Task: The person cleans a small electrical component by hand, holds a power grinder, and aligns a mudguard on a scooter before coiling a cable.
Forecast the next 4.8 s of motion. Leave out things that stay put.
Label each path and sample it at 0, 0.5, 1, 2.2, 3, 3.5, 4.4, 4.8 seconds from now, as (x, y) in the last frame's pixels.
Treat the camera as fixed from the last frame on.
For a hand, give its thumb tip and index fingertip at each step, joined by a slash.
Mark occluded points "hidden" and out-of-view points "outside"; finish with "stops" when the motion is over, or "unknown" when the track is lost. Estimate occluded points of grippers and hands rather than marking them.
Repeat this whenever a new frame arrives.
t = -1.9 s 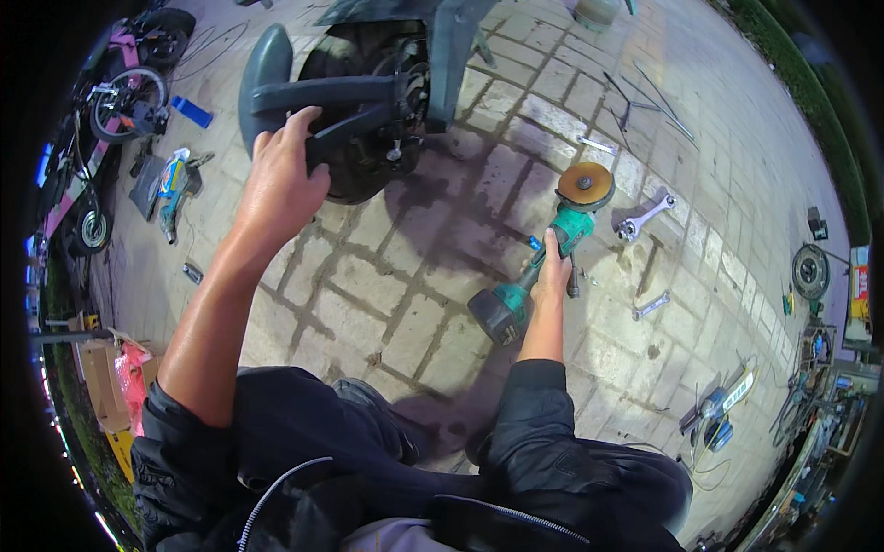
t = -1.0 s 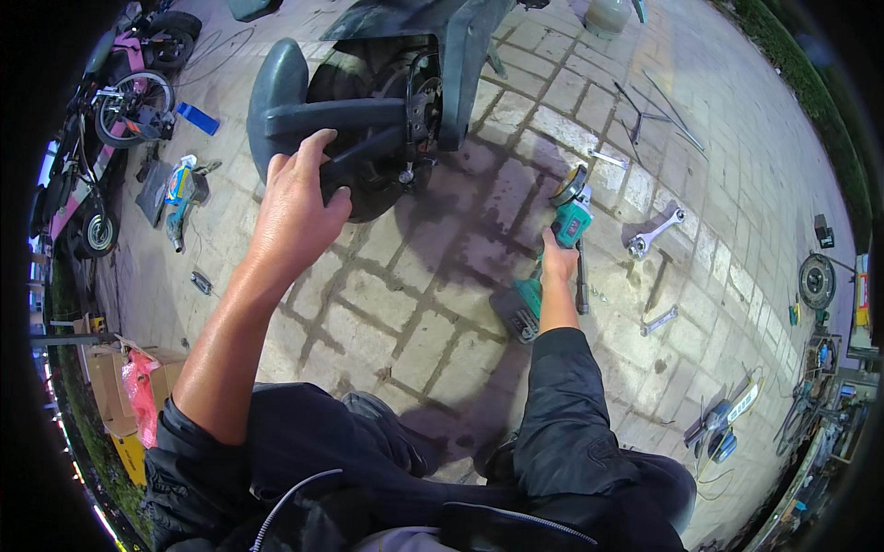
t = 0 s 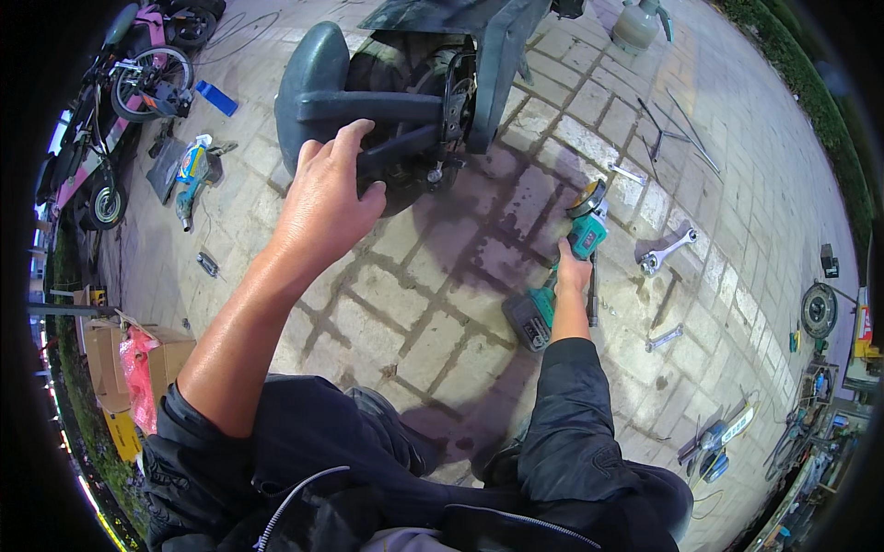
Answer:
teal cordless angle grinder: (569, 266) (568, 266) (573, 266) (575, 248) stops
dark plastic mudguard with mounting arms: (337, 108) (339, 107) (340, 107) (342, 107) (345, 110) (342, 110) (373, 101) (372, 103)
right hand: (561, 239)/(569, 250) (559, 239)/(567, 250) (584, 240)/(573, 252) (438, 190)/(427, 191) (393, 197)/(377, 226) (408, 157)/(400, 151) (484, 154)/(490, 155) (464, 152)/(467, 143)

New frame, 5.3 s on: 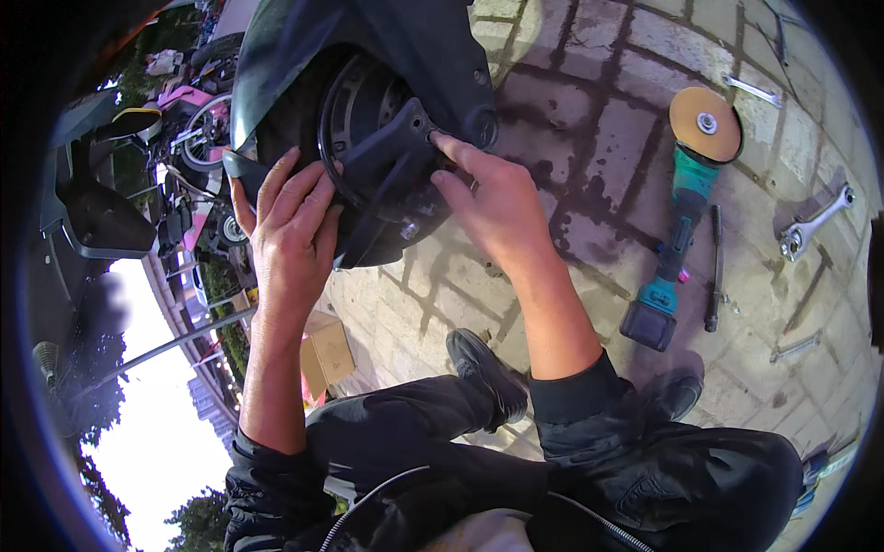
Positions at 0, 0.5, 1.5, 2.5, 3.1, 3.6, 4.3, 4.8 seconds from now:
left hand: (325, 208)/(331, 173) (329, 204)/(333, 170) (326, 204)/(336, 168) (327, 201)/(336, 168) (359, 210)/(363, 189) (366, 190)/(371, 174) (340, 197)/(345, 173) (333, 200)/(341, 167)
right hand: (440, 178)/(439, 143) (446, 195)/(441, 144) (461, 208)/(445, 184) (493, 193)/(479, 181) (495, 186)/(490, 177) (513, 185)/(507, 179) (493, 165)/(489, 159) (507, 174)/(495, 172)

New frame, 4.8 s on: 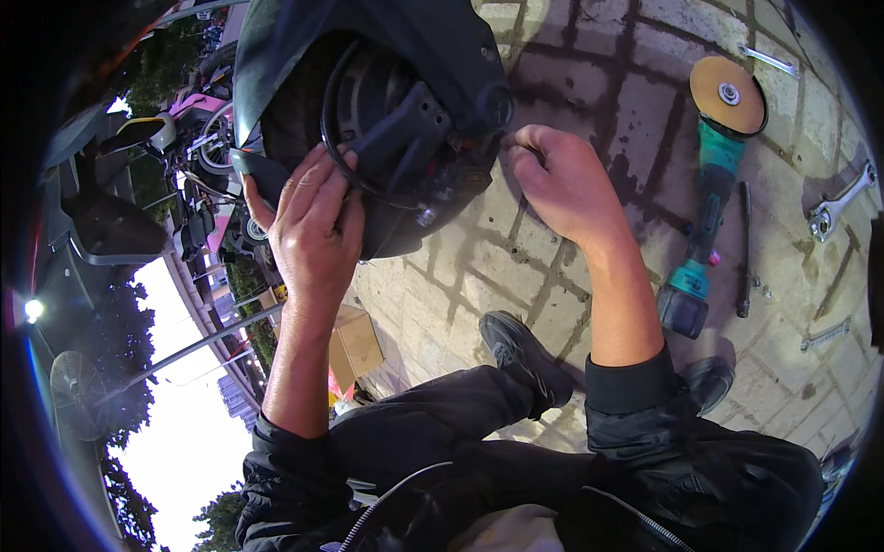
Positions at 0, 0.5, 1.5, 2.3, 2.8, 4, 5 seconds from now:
dark plastic mudguard with mounting arms: (325, 172) (325, 171) (326, 168) (325, 168) (325, 168) (322, 199) (318, 196)
right hand: (525, 155)/(513, 154) (532, 151)/(518, 149) (532, 144)/(524, 148) (531, 144)/(520, 146) (528, 147)/(517, 144) (505, 143)/(488, 131) (505, 146)/(491, 137)

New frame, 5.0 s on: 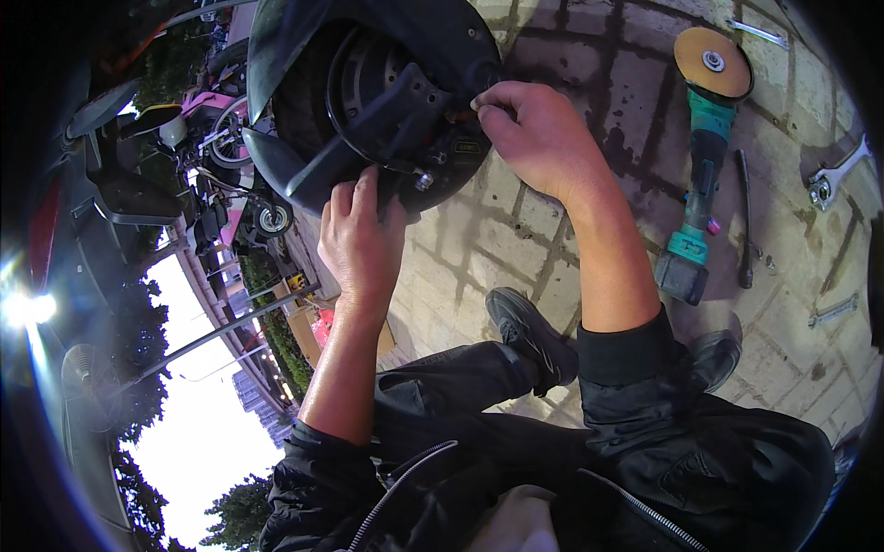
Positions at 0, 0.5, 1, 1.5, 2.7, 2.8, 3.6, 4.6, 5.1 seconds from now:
left hand: (392, 201)/(372, 170) (390, 201)/(368, 167) (392, 199)/(370, 167) (395, 197)/(374, 166) (382, 188)/(370, 167) (382, 187)/(370, 166) (384, 189)/(378, 164) (376, 194)/(372, 170) (376, 191)/(373, 166)
right hand: (493, 114)/(482, 109) (479, 127)/(467, 107) (467, 140)/(449, 96) (466, 140)/(453, 96) (467, 131)/(457, 93) (464, 134)/(453, 95) (472, 136)/(455, 95) (468, 138)/(451, 98) (468, 131)/(453, 95)

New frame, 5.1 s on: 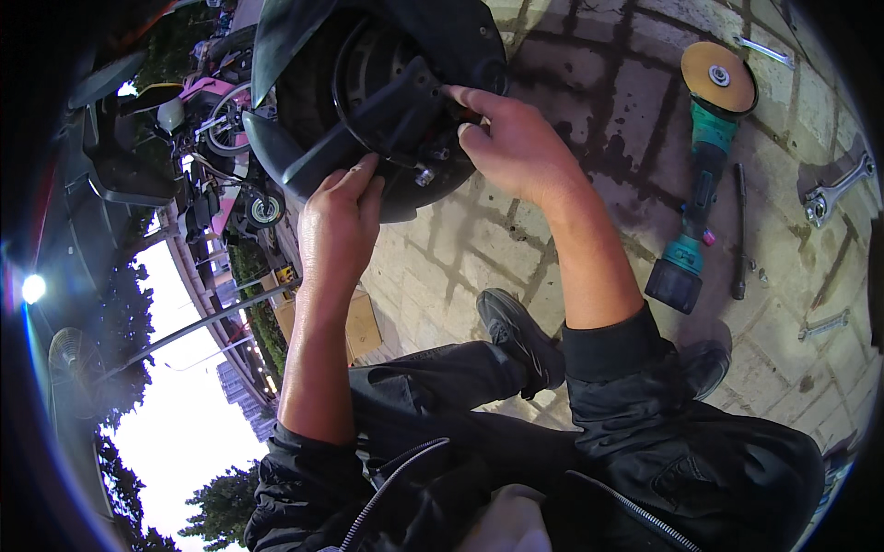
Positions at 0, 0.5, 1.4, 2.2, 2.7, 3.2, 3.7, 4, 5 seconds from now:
left hand: (376, 183)/(374, 158) (376, 183)/(374, 160) (382, 181)/(379, 158) (372, 185)/(365, 168) (387, 181)/(391, 157) (387, 180)/(395, 155) (374, 179)/(378, 146) (377, 173)/(381, 141) (374, 179)/(375, 151)
right hand: (473, 128)/(459, 92) (467, 133)/(469, 138) (441, 105)/(453, 131) (434, 123)/(442, 138) (445, 112)/(451, 128) (461, 133)/(455, 108) (451, 154)/(445, 112) (465, 135)/(457, 114) (462, 150)/(441, 106)

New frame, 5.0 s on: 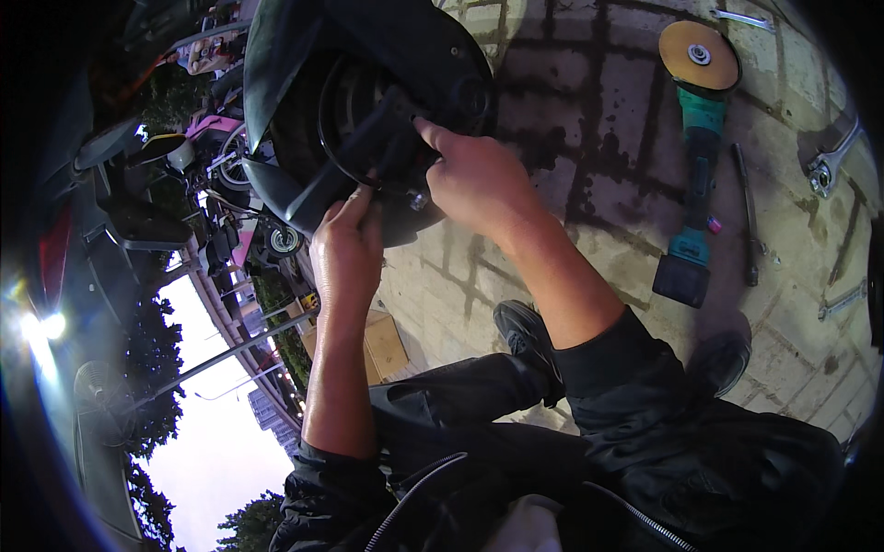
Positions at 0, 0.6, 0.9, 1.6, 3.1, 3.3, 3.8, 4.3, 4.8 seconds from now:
right hand: (451, 172)/(427, 130) (473, 156)/(454, 130) (471, 143)/(460, 128) (461, 131)/(468, 131) (511, 68)/(508, 70) (513, 64)/(510, 86) (501, 58)/(516, 112) (506, 71)/(503, 85) (523, 50)/(516, 90)

